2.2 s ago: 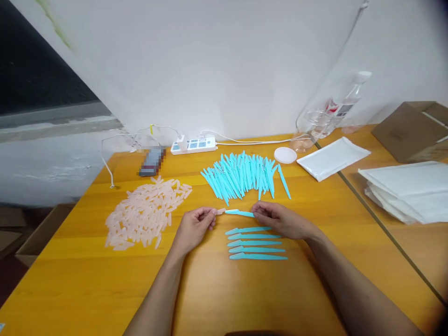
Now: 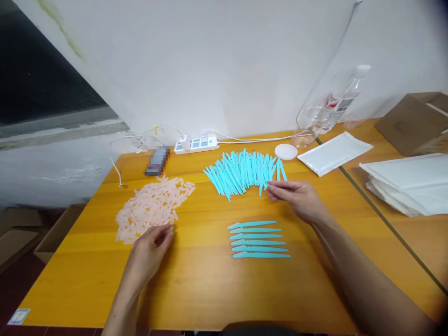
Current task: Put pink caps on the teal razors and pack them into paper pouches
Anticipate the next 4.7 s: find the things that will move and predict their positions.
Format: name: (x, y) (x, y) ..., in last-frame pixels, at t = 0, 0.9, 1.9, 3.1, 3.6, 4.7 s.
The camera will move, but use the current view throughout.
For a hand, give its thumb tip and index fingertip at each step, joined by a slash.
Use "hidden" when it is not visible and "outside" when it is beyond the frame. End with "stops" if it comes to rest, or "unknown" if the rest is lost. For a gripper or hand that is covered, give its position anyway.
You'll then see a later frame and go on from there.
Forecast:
teal razor: (267, 185) (249, 215) (266, 261) stops
teal razor: hidden hidden (274, 174) (247, 208) (249, 210) (255, 219)
translucent pink cap: (170, 227) (229, 216) (242, 264) stops
translucent pink cap: hidden hidden (172, 218) (207, 218) (219, 215) (235, 223)
left hand: (173, 232)/(173, 227) (226, 223)/(233, 215) (171, 222)/(170, 219) (203, 218)/(206, 221) (220, 215)/(220, 222) (254, 277)/(258, 249)
right hand: (270, 187)/(265, 185) (258, 220)/(250, 216) (272, 177)/(275, 180) (255, 212)/(249, 208) (256, 216)/(249, 211) (276, 196)/(273, 195)

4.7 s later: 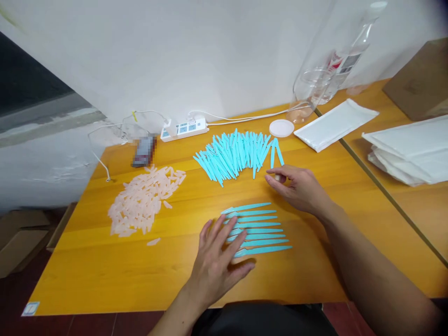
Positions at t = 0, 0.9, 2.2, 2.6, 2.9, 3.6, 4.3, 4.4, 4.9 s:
teal razor: (279, 154) (279, 154) (281, 157) (272, 156) (238, 196) (238, 201) (256, 249) (256, 249) (258, 246)
translucent pink cap: (153, 242) (153, 242) (155, 235) (175, 220) (201, 205) (213, 208) (237, 254) (237, 254) hidden
left hand: (248, 260)/(250, 233) (251, 238)/(258, 215) (153, 242)/(156, 233) (171, 231)/(173, 225) (195, 212)/(197, 208) (206, 216)/(210, 213) (224, 248)/(231, 237) (224, 240)/(232, 225) (234, 242)/(247, 227)
right hand: (268, 177)/(266, 177) (286, 163)/(285, 165) (280, 157)/(283, 162) (276, 165)/(273, 162) (249, 199)/(243, 198) (250, 201)/(245, 202) (267, 248)/(261, 242) (268, 248)/(262, 242) (275, 248)/(267, 241)

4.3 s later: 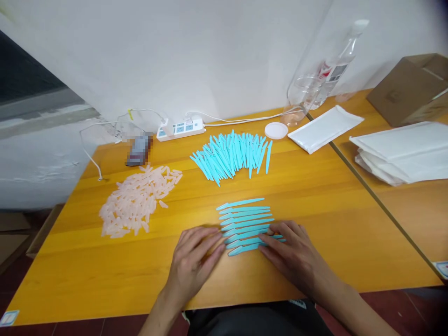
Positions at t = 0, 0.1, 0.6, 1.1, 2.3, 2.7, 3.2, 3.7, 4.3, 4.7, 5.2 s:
teal razor: (244, 209) (244, 209) (244, 209) (244, 209) (244, 209) (244, 209) (244, 209) (244, 209) (251, 204) (216, 182) hidden
teal razor: (241, 203) (241, 203) (241, 203) (241, 203) (241, 203) (241, 203) (248, 196) (236, 180) hidden hidden hidden
white paper pouch: (402, 142) (402, 142) (402, 142) (402, 142) hidden (305, 204) (309, 190) (289, 186) (297, 182) (285, 186) (287, 183)
translucent pink cap: (225, 212) hidden hidden hidden hidden hidden hidden hidden hidden (193, 179) hidden
translucent pink cap: (222, 207) (222, 207) (222, 207) (222, 207) (222, 207) (222, 207) (220, 194) (217, 176) hidden hidden hidden
left hand: (221, 246)/(228, 235) (221, 238)/(229, 223) (231, 240)/(243, 225) (234, 244)/(247, 230) (266, 210)/(263, 186) (269, 200)/(271, 195) (245, 196)/(245, 199) (227, 180)/(226, 170) (246, 202)/(249, 204) (206, 183)/(193, 168) (247, 210)/(249, 211)

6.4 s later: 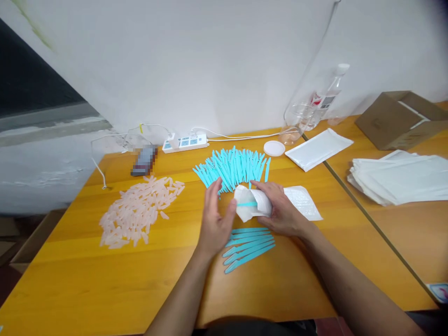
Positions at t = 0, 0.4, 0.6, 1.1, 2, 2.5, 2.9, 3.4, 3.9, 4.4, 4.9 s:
teal razor: (248, 230) (254, 229) (257, 229) (219, 201) hidden hidden hidden hidden hidden hidden hidden
teal razor: (249, 234) (249, 234) (249, 234) (249, 234) (252, 234) (251, 231) (207, 200) hidden hidden hidden hidden
teal razor: (249, 240) (249, 240) (249, 240) (249, 240) (249, 240) (249, 240) (249, 240) (249, 240) (228, 223) (209, 201) (242, 214)
left hand: (234, 202)/(226, 184) (248, 228)/(251, 230) (251, 229)/(254, 230) (212, 202)/(191, 183) (245, 234)/(247, 231) (239, 231)/(241, 233) (211, 202)/(184, 183) (239, 227)/(244, 221) (225, 226)/(225, 218) (212, 200)/(187, 183) (239, 222)/(243, 214)
right hand: (259, 214)/(250, 183) (266, 208)/(259, 179) (266, 207)/(259, 179) (262, 212)/(253, 184) (261, 216)/(248, 191) (262, 213)/(250, 187) (259, 216)/(246, 189) (258, 217)/(245, 194) (260, 217)/(247, 192) (257, 219)/(243, 193) (254, 221)/(241, 198)

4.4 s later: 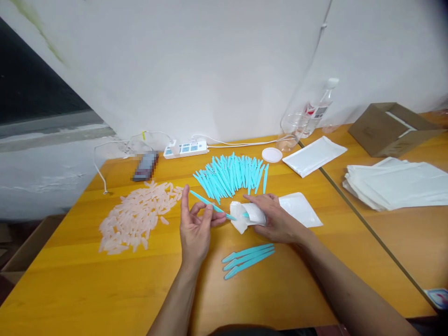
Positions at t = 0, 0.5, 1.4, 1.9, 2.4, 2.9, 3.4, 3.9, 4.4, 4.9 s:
teal razor: (211, 205) (242, 219) hidden hidden hidden hidden hidden hidden hidden hidden
teal razor: (249, 251) (249, 251) (225, 228) (228, 212) hidden hidden hidden hidden hidden hidden
teal razor: (249, 257) (249, 257) (249, 257) (249, 257) (259, 252) (257, 252) (236, 216) hidden hidden hidden
teal razor: (249, 263) (249, 263) (249, 263) (249, 263) (249, 263) (249, 263) (249, 263) (258, 265) (237, 220) hidden
white paper pouch: (277, 212) (276, 212) (280, 212) (276, 214) (277, 214) (279, 213) (273, 214) (274, 215) (269, 216) (233, 211)
translucent pink cap: (230, 274) (230, 274) (230, 274) (230, 274) (230, 274) (230, 274) (230, 274) (230, 247) (230, 222) hidden
left hand: (214, 205)/(189, 188) (239, 227)/(243, 219) (224, 235)/(223, 229) (218, 211)/(216, 209) (253, 254)/(255, 257) (249, 253)/(252, 257) (228, 215)/(232, 215) (250, 267)/(257, 268) (229, 223)/(233, 217) (251, 240)/(209, 194)
right hand: (257, 224)/(243, 198) (253, 226)/(240, 203) (257, 223)/(245, 199) (254, 226)/(241, 202) (253, 227)/(240, 204) (255, 224)/(243, 201) (251, 226)/(240, 203) (252, 230)/(239, 205) (248, 230)/(237, 204) (228, 237)/(236, 182)

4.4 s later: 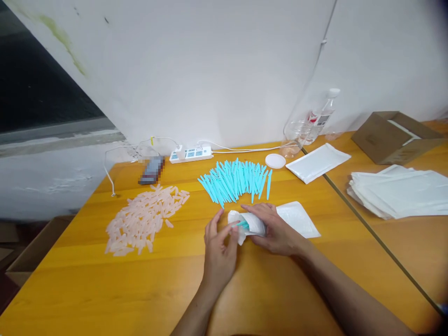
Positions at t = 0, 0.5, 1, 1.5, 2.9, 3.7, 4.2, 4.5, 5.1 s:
white paper pouch: (274, 221) (239, 213) (289, 204) (323, 160) stops
teal razor: hidden hidden hidden (259, 183) (237, 222) (241, 229) stops
teal razor: hidden hidden hidden hidden hidden hidden (241, 185) (239, 186) (240, 200)
translucent pink cap: hidden hidden hidden hidden (211, 224) (229, 232) (225, 233) stops
translucent pink cap: hidden hidden hidden hidden hidden hidden hidden (185, 197) (205, 211)
left hand: (233, 227)/(237, 222) (256, 243)/(216, 198) (244, 212)/(227, 180) (205, 222)/(206, 221) (209, 223)/(210, 220) (230, 236)/(237, 230) (201, 218)/(204, 209) (188, 201)/(188, 202) (203, 207)/(203, 206)
right hand: (252, 235)/(242, 209) (234, 240)/(242, 187) (304, 189)/(301, 189) (329, 154)/(331, 161) (249, 221)/(249, 229) (250, 227)/(249, 233) (237, 180)/(243, 182) (237, 183)/(241, 186) (246, 202)/(246, 208)

